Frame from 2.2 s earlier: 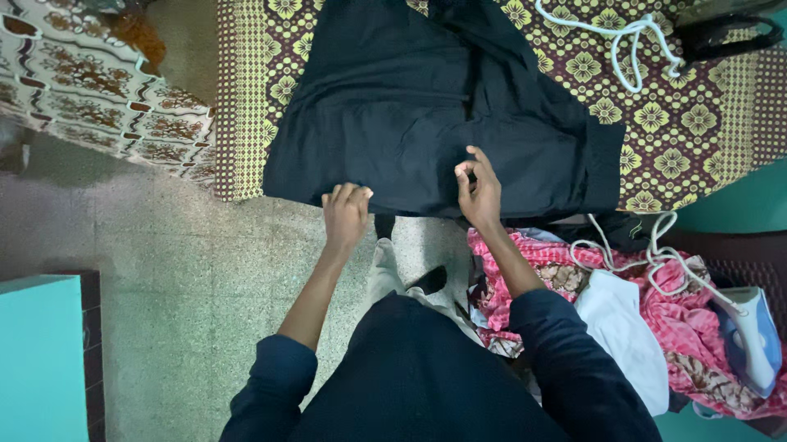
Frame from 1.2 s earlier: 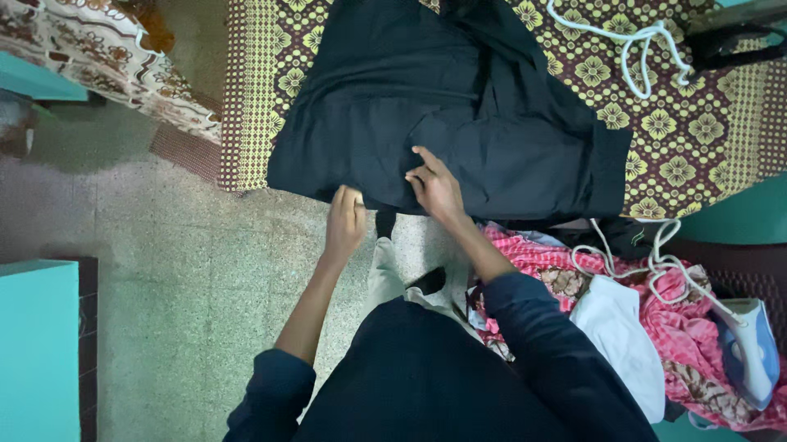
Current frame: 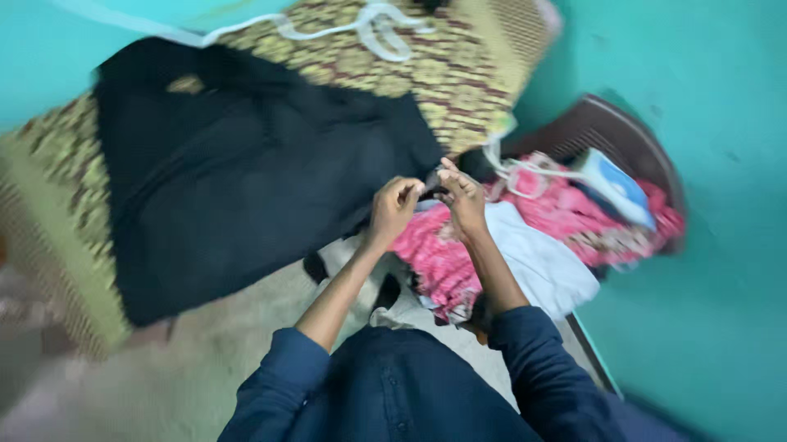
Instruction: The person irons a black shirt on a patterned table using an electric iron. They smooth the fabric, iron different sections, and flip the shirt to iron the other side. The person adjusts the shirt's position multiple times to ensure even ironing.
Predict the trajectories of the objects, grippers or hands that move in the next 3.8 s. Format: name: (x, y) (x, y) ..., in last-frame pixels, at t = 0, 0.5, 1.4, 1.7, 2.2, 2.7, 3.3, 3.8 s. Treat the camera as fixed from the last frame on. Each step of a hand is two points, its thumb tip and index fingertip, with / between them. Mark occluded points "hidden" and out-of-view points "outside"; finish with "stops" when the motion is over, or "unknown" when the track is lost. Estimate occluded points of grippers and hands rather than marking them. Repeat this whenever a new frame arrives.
black garment: (246, 178) (246, 178) (246, 178) (246, 178) (273, 168) (276, 170) (282, 169) (275, 169)
left hand: (417, 188)/(418, 185) (570, 200)/(582, 168) (412, 144)/(411, 140) (198, 201)/(188, 198) (166, 226)/(143, 234) (148, 205)/(136, 215) (151, 203)/(139, 209) (159, 202)/(137, 203)
right hand: (445, 177)/(439, 169) (591, 208)/(618, 201) (507, 151)/(512, 140) (413, 121)/(416, 109) (377, 109)/(388, 93) (387, 107)/(389, 97) (387, 79)/(385, 65) (344, 152)/(347, 128)

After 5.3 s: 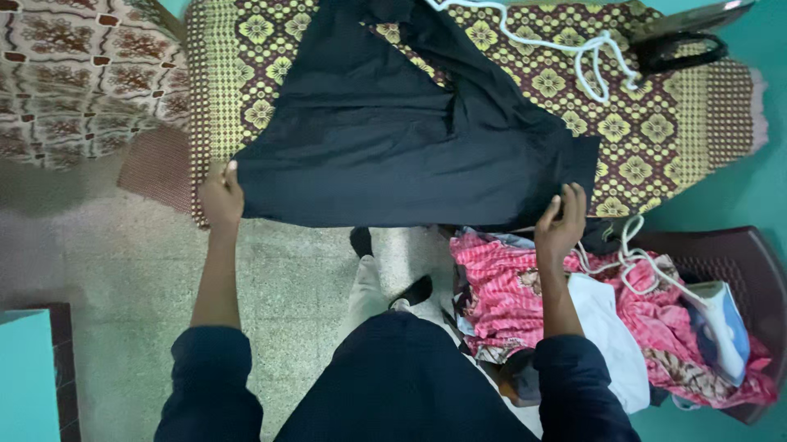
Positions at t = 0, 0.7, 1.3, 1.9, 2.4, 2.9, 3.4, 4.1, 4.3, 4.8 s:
black garment: (406, 141) (410, 148) (417, 146) (423, 149) (419, 141) (417, 125) (418, 121) (420, 121) (414, 127) (427, 116)
black-handled metal iron: (682, 39) (682, 39) (682, 39) (682, 39) (682, 39) (682, 39) (682, 39) (682, 39) (682, 39) (715, 21)
left hand: (234, 163)/(230, 175) (232, 178)/(229, 186) (237, 175)/(232, 184) (245, 178)/(240, 187) (253, 169)/(243, 171) (306, 116)/(286, 113) (296, 86)/(284, 71) (300, 79)/(281, 74) (296, 80)/(279, 77) (305, 72)/(291, 69)
right hand: (557, 199)/(567, 188) (575, 207)/(564, 218) (596, 211)/(604, 219) (621, 204)/(631, 211) (589, 182)/(603, 176) (534, 113)/(551, 97) (550, 94)/(559, 84) (588, 97)/(598, 86) (669, 81)/(711, 77) (724, 30)/(744, 23)

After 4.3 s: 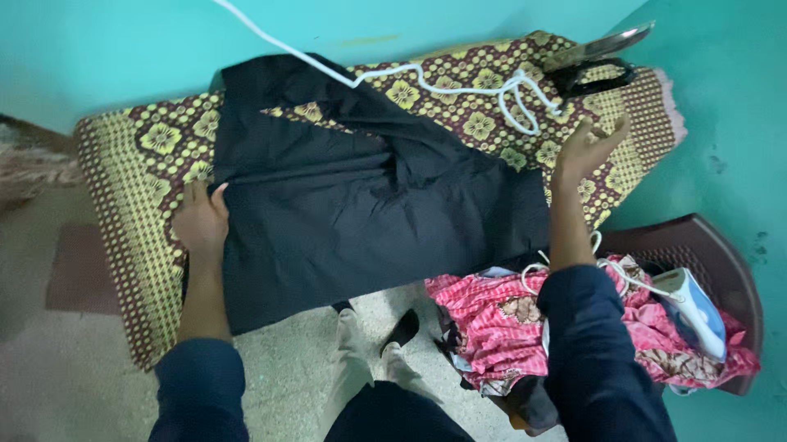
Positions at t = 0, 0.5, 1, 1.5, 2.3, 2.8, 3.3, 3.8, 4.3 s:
black garment: (357, 203) (367, 190) (361, 195) (361, 195) (356, 186) (356, 192) (355, 185) (354, 187) (344, 189)
black-handled metal iron: (593, 66) (614, 60) (507, 119) (379, 237) (374, 225) (417, 222) (374, 223) (351, 229) (337, 226)
left hand: (223, 185)/(204, 185) (231, 175)/(215, 175) (227, 176)/(210, 178) (226, 178)/(205, 176) (226, 181)/(205, 176) (225, 177)/(206, 175) (223, 175)/(207, 181) (228, 179)/(211, 181) (225, 206)/(199, 205)
right hand: (587, 121)/(622, 114) (623, 67)/(639, 58) (539, 123)/(531, 88) (368, 251)/(361, 234) (362, 238)/(355, 220) (412, 234)/(405, 218) (361, 231)/(362, 218) (338, 245)/(331, 230) (320, 240)/(318, 224)

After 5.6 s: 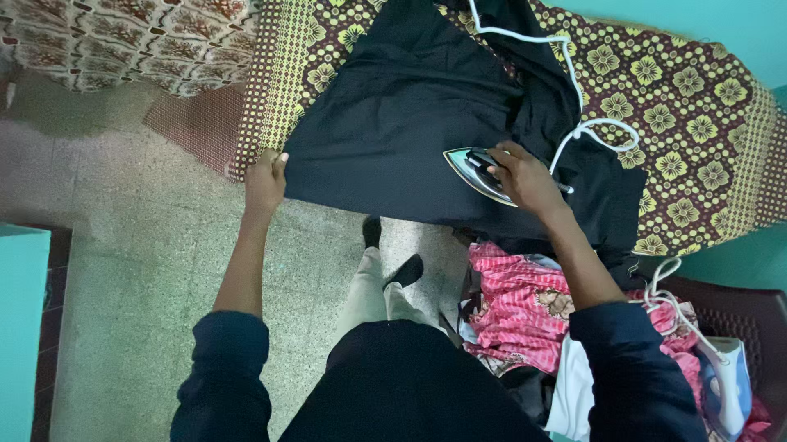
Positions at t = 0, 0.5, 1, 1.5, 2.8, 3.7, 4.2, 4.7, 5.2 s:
black garment: (449, 129) (458, 126) (456, 117) (470, 114) (469, 113) (492, 94) (511, 89) (522, 81) (522, 81)
black-handled metal iron: (489, 173) (434, 169) (505, 166) (516, 162) (491, 131) (513, 150) (517, 150) (540, 162) (535, 159)
white power cord of the black-handled iron: (578, 96) (578, 96) (578, 96) (578, 96) (578, 96) (578, 96) (578, 96) (562, 95) (621, 50)
left hand: (285, 154)/(279, 165) (296, 148)/(284, 154) (299, 150)/(288, 154) (329, 129)/(320, 122) (351, 66)/(344, 67) (461, 66)/(465, 41) (498, 49)/(501, 38) (576, 124)/(577, 119) (640, 65)/(642, 58)
right hand: (491, 168)/(490, 151) (425, 179)/(422, 159) (503, 165)/(508, 152) (519, 159)/(522, 142) (487, 132)/(489, 115) (508, 153)/(510, 136) (517, 163)/(512, 136) (524, 167)/(520, 143) (527, 172)/(523, 145)

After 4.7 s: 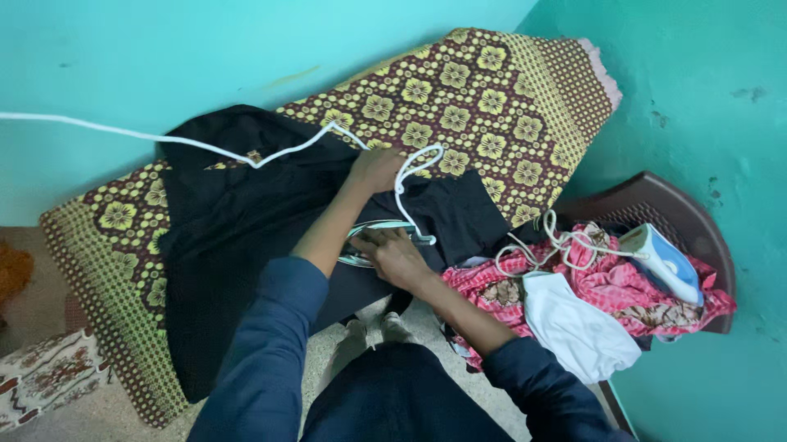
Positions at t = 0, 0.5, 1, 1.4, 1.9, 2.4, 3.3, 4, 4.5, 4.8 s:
black garment: (283, 233) (283, 233) (283, 233) (275, 241) (264, 237) (259, 241) (251, 241) stops
black-handled metal iron: (381, 242) (376, 241) (380, 239) (302, 252) (259, 263) (234, 274) (251, 264) (264, 263) (250, 268) (241, 272)
white power cord of the black-handled iron: (375, 153) (384, 105) (354, 131) stops
left hand: (401, 172)/(399, 167) (402, 115)/(399, 109) (308, 173)/(305, 164) (202, 242)/(182, 238) (169, 267)/(160, 267) (166, 266)/(168, 274) (180, 298)/(177, 307) (213, 281)/(207, 280) (95, 377)/(90, 385) (176, 307)/(173, 305)
right hand: (370, 255)/(352, 239) (377, 255)/(357, 238) (389, 248)/(373, 232) (299, 259)/(289, 241) (260, 268)/(246, 254) (234, 275)/(221, 260) (254, 266)/(242, 250) (268, 261)/(256, 247) (253, 266)/(241, 252) (240, 271)/(230, 256)

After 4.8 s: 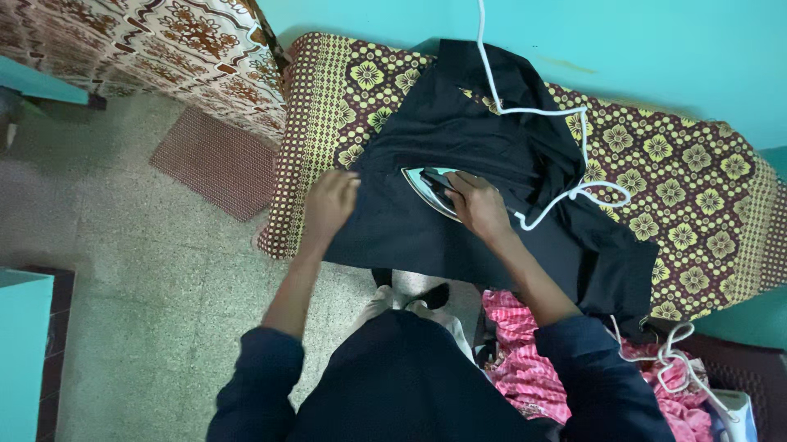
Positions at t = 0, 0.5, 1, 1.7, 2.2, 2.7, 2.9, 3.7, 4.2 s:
black-handled metal iron: (446, 193) (462, 200) (465, 201) (460, 204) (476, 209) (473, 209) (444, 202) (417, 217) (413, 218)
left hand: (355, 182)/(351, 179) (386, 179)/(384, 176) (324, 183)/(321, 193) (385, 181)/(382, 175) (385, 179)/(379, 176) (209, 229)/(195, 223) (267, 216)/(269, 213) (349, 185)/(340, 204) (347, 185)/(336, 186)
right hand: (448, 192)/(448, 175) (468, 201)/(468, 183) (470, 201)/(471, 183) (465, 204)/(465, 186) (482, 212)/(481, 195) (479, 210)/(480, 194) (446, 204)/(444, 186) (421, 225)/(414, 207) (413, 221)/(408, 203)

